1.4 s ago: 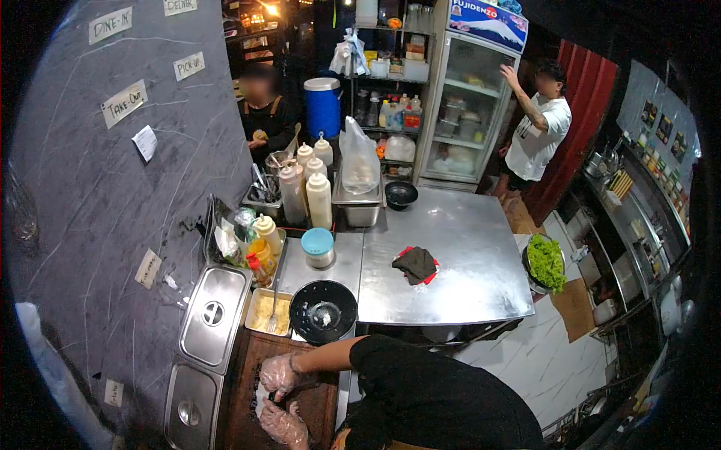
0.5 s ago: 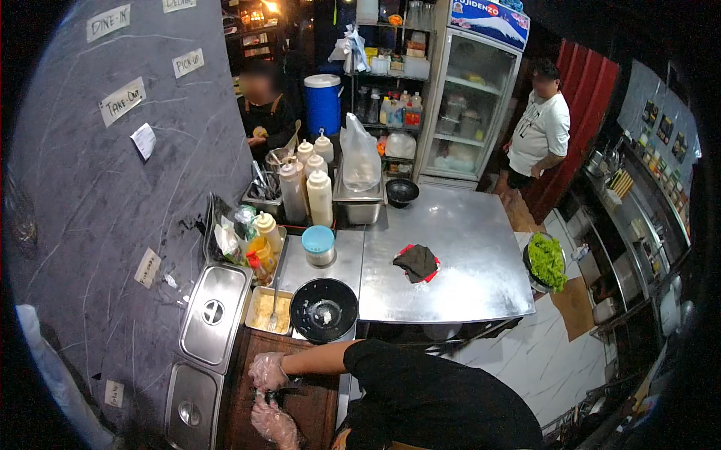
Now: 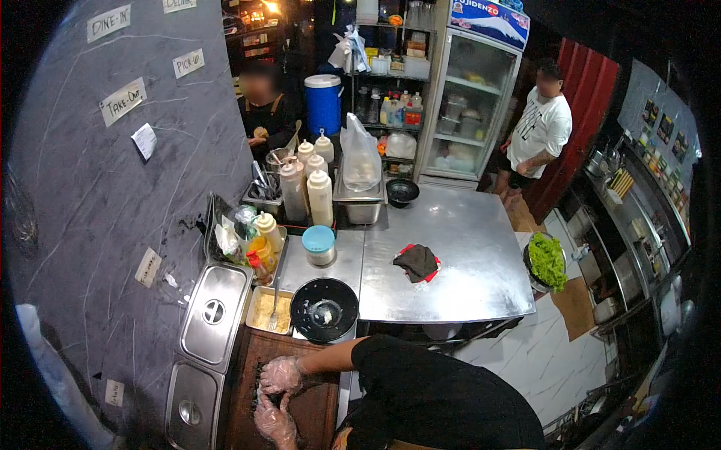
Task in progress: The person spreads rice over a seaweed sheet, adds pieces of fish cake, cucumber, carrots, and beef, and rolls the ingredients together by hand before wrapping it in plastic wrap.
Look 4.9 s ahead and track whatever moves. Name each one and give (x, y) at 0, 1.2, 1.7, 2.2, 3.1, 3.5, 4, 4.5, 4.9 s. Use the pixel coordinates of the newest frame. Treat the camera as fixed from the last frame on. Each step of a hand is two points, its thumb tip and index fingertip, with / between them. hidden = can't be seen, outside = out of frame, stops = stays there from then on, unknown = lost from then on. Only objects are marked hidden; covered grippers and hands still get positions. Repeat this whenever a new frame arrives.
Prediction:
seaweed rice roll: (266, 396) (265, 393) (277, 397) (279, 398) (270, 400) (271, 396) (285, 406) stops
left hand: (285, 395)/(259, 393) (279, 398)/(255, 393) (286, 404)/(267, 400) (285, 400)/(265, 395) (274, 404)/(257, 399) (281, 401)/(256, 394) (293, 415)/(269, 408) (288, 421)/(274, 408) (293, 410)/(271, 404)
right hand: (289, 400)/(267, 387) (265, 390)/(260, 380) (283, 395)/(279, 381) (278, 395)/(271, 388) (271, 395)/(270, 385) (279, 400)/(262, 388) (295, 401)/(278, 388) (284, 402)/(271, 390) (295, 401)/(273, 392)

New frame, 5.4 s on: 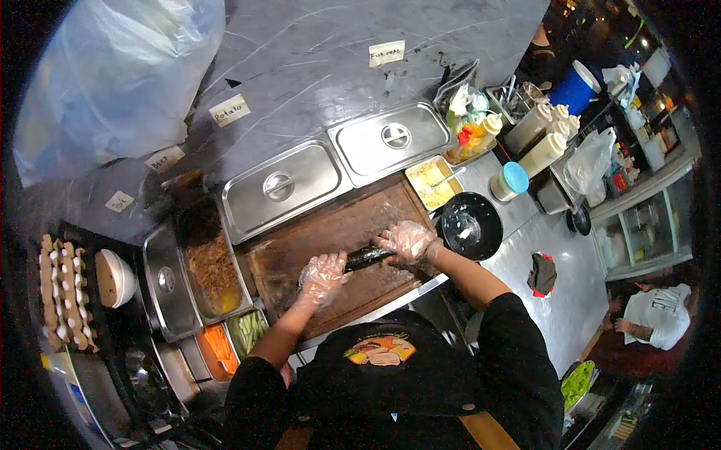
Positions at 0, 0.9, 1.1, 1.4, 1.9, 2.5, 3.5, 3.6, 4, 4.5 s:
seaweed rice roll: (360, 259) (369, 255) (370, 257) (370, 256) (369, 257) (368, 257) (368, 257) (378, 251) (356, 265) (344, 275)
left hand: (351, 272)/(342, 252) (401, 254)/(389, 234) (401, 254)/(390, 235) (402, 254)/(389, 235) (401, 253)/(390, 234) (401, 253)/(390, 235) (398, 256)/(386, 231) (385, 260)/(373, 234) (351, 275)/(342, 254) (324, 282)/(321, 274)
right hand: (389, 257)/(380, 235) (400, 238)/(401, 237) (398, 238)/(399, 238) (404, 235)/(404, 233) (399, 240)/(400, 237) (398, 242)/(399, 240) (403, 234)/(404, 231) (403, 240)/(400, 229) (369, 271)/(367, 243) (345, 288)/(337, 260)

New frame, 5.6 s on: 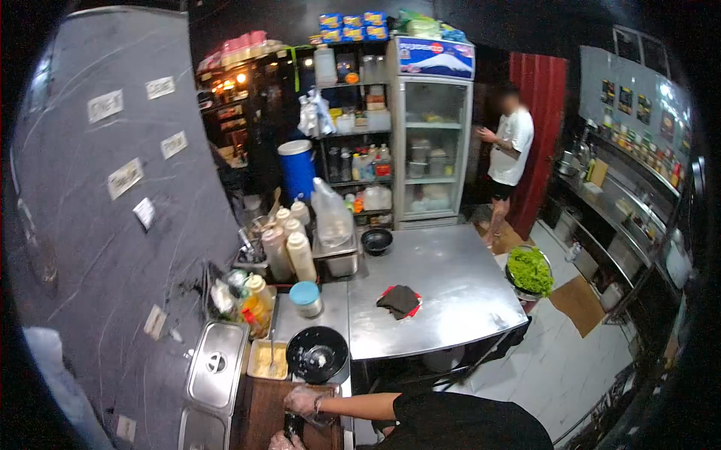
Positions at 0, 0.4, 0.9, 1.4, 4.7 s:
left hand: (296, 433)/(287, 432) (304, 415)/(287, 412) (305, 418)/(287, 419) (306, 416)/(287, 420) (346, 423)/(321, 409)
right hand: (289, 407)/(289, 404) (291, 411)/(291, 410) (288, 419)/(289, 416) (288, 412)/(288, 412) (372, 340)/(374, 335)

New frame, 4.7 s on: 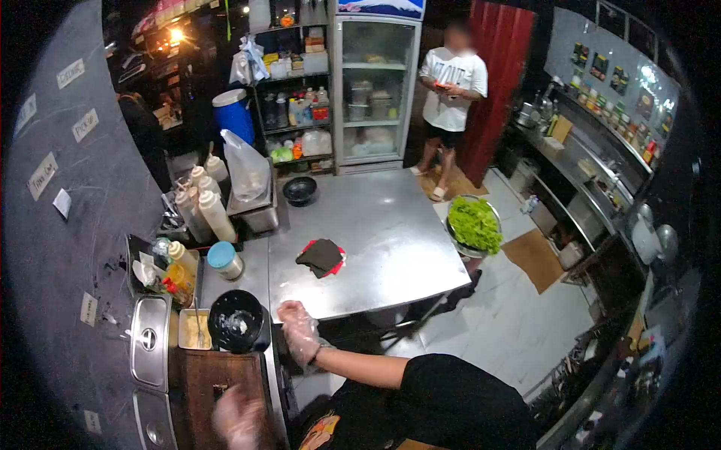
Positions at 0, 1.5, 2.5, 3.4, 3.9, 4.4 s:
clear plastic glove: (300, 334) (302, 291) (349, 269) (382, 251) stops
left hand: (259, 401)/(234, 385) (275, 285)/(275, 294) (309, 290)/(305, 299) (312, 293)/(313, 303) (314, 331)/(343, 326) (291, 424)/(351, 385)
right hand: (278, 309)/(282, 302) (322, 286)/(306, 273) (371, 244)/(371, 242) (407, 239)/(415, 226) (319, 356)/(307, 363) (309, 425)/(301, 431)

